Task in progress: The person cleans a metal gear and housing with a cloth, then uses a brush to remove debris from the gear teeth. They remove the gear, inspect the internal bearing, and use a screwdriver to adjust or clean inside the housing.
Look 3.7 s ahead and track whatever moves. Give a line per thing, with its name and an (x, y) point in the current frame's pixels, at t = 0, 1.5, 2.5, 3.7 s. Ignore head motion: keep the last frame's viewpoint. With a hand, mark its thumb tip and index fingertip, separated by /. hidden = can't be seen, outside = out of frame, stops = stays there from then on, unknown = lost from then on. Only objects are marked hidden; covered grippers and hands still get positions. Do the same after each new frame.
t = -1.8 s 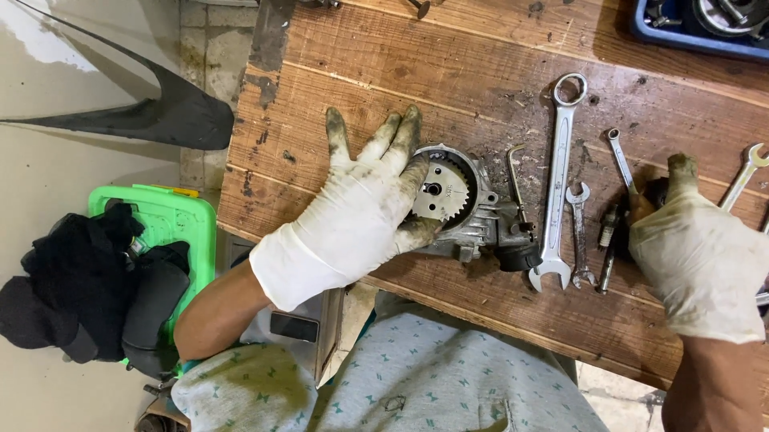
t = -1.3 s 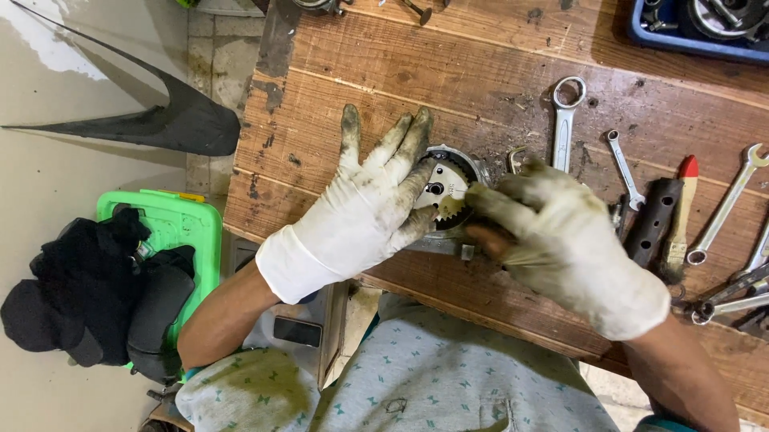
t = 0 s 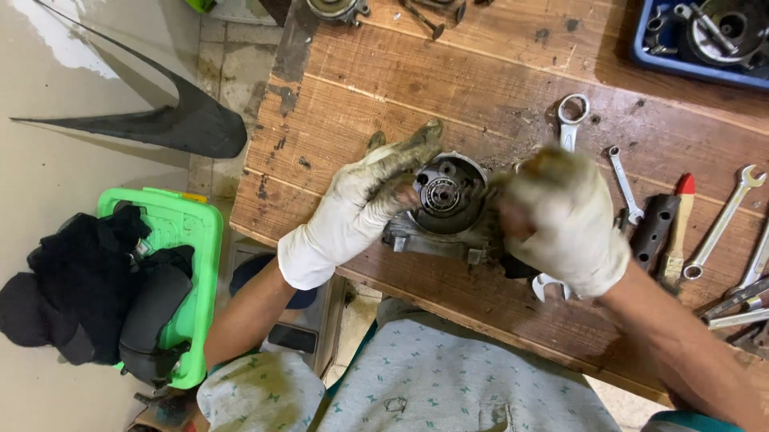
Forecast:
toothed metal gear: hidden (481, 141) (484, 136) (597, 110)
left hand: (415, 198)/(432, 150) (470, 138)/(468, 132) (473, 137)/(472, 130) (417, 134)/(419, 110)
right hand: (502, 193)/(505, 178) (523, 134)/(514, 151) (511, 148)/(500, 144) (627, 121)/(619, 109)

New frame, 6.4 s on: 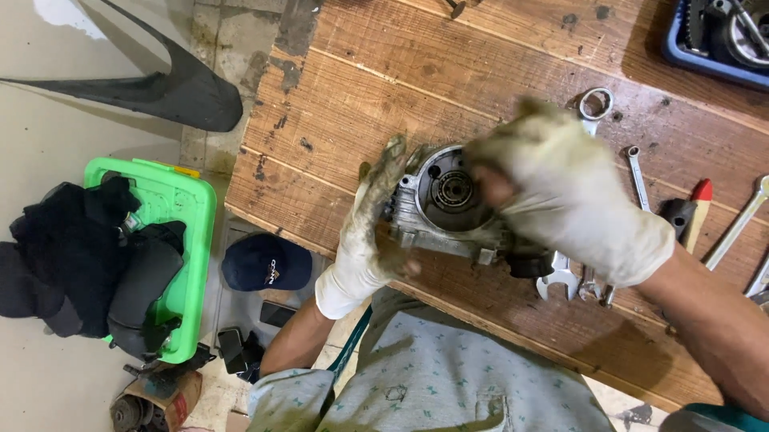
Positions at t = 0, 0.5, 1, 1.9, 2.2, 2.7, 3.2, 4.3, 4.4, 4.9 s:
grey metal engine housing: (452, 206) (455, 166) (480, 158) (482, 167) (476, 187) (494, 174) (488, 169) (488, 173) (487, 165) (433, 161)
left hand: (424, 267)/(391, 168) (426, 189)/(399, 122) (478, 140)/(452, 66) (480, 170)/(526, 98) (510, 155)/(559, 117) (533, 123)/(561, 101) (534, 107)/(546, 93) (502, 134)/(530, 84) (492, 131)/(512, 78) (398, 157)/(394, 99)
right hand: (478, 163)/(480, 178) (530, 220)/(541, 167) (540, 202)/(538, 167) (437, 261)/(467, 207) (404, 282)/(430, 216) (441, 296)/(433, 247) (521, 348)/(524, 301) (511, 227)/(496, 186) (502, 228)/(490, 192) (443, 253)/(476, 200)

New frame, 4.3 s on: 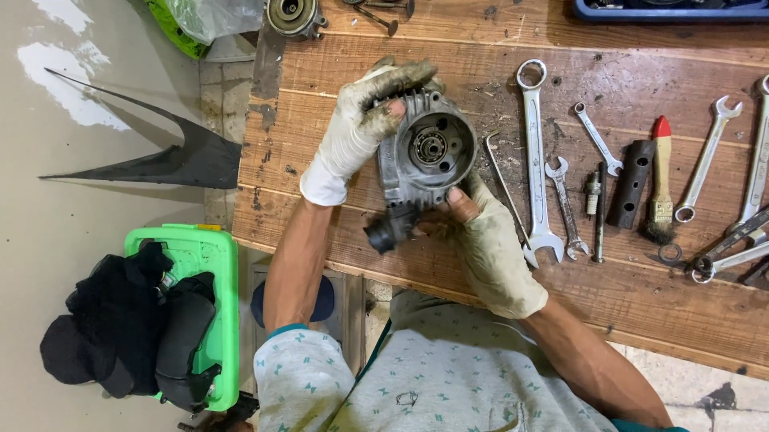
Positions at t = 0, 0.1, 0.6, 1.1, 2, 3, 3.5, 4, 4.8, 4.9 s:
grey metal engine housing: (425, 152) (424, 147) (385, 157) (387, 155) (378, 160) (383, 211) (382, 214) stops
long dark metal bolt: (601, 212) (601, 212) (601, 212) (601, 212) hidden (599, 210) (687, 227) (504, 258) (408, 235) (408, 235)
left hand: (404, 109)/(430, 68) (399, 110)/(417, 67) (339, 153)/(326, 107) (347, 155)/(331, 113) (354, 187)/(313, 140) (394, 267)/(319, 226) (416, 265)/(324, 231) (408, 264)/(326, 227) stops
right hand: (447, 191)/(438, 164) (443, 196)/(437, 171) (417, 240)/(438, 185) (431, 230)/(433, 187) (591, 187)/(604, 149) (590, 251)/(602, 247) (676, 292)/(698, 305) (559, 290)/(546, 309) (456, 267)/(460, 249) (454, 265)/(458, 249)

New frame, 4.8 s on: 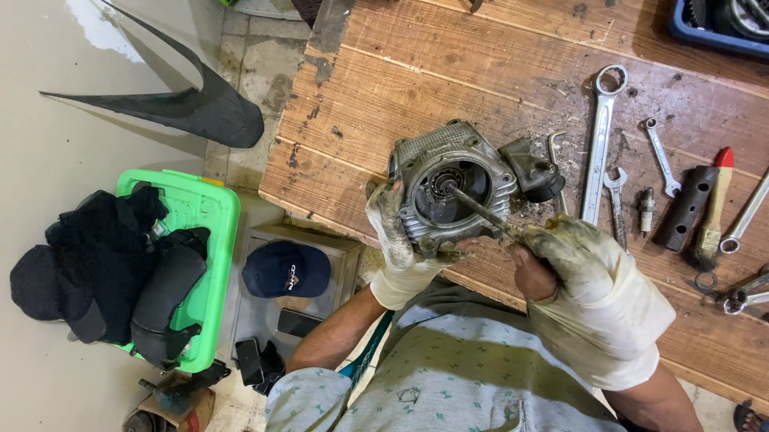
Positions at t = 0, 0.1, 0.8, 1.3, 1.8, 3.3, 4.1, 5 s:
long dark metal bolt: (483, 211) (483, 211) (473, 218) (472, 218) (470, 219) (468, 226) (466, 219) (465, 220)
left hand: (476, 247)/(396, 187) (475, 247)/(397, 187) (456, 252)/(397, 181) (445, 221)/(392, 159) (442, 207)/(405, 153) (437, 195)/(406, 157) (440, 199)/(402, 160) (440, 197)/(407, 154)
right hand: (527, 251)/(538, 233) (526, 250)/(536, 233) (474, 260)/(513, 226) (505, 259)/(520, 240) (486, 252)/(504, 237) (495, 260)/(521, 243) (506, 264)/(509, 238) (508, 266)/(506, 250)

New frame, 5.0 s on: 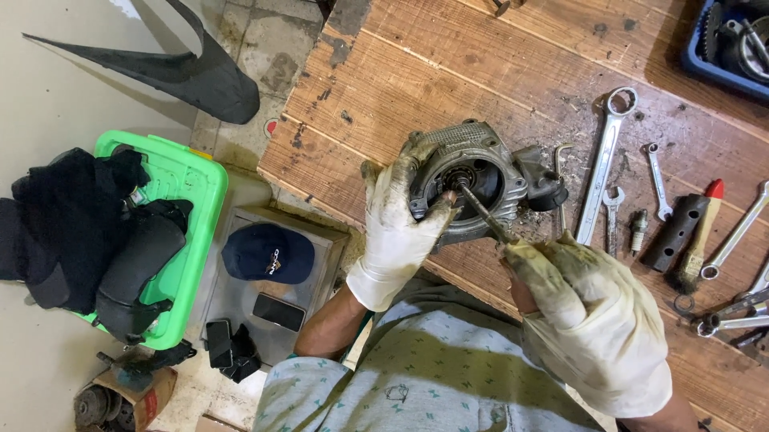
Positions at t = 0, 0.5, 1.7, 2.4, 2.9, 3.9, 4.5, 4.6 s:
right hand: (519, 267)/(523, 251) (506, 264)/(524, 250) (487, 259)/(537, 270) (508, 274)/(516, 250) (525, 283)/(516, 257) (492, 273)/(507, 258) (501, 284)/(507, 258) (504, 283)/(512, 264)

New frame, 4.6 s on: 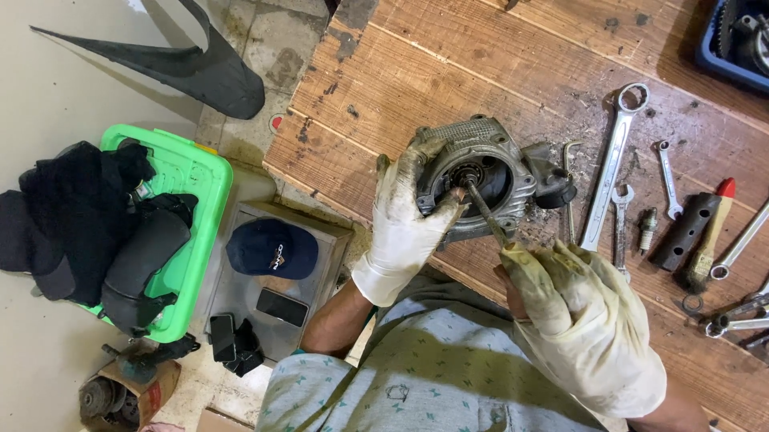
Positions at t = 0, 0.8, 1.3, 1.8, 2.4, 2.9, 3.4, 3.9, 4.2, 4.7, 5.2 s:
right hand: (511, 281)/(520, 260) (481, 274)/(510, 245) (484, 269)/(544, 280) (504, 269)/(517, 251) (501, 268)/(514, 254) (495, 272)/(515, 255) (486, 275)/(508, 255) (493, 278)/(511, 259) (484, 268)/(531, 260) (485, 262)/(520, 253) (486, 261)/(523, 255)

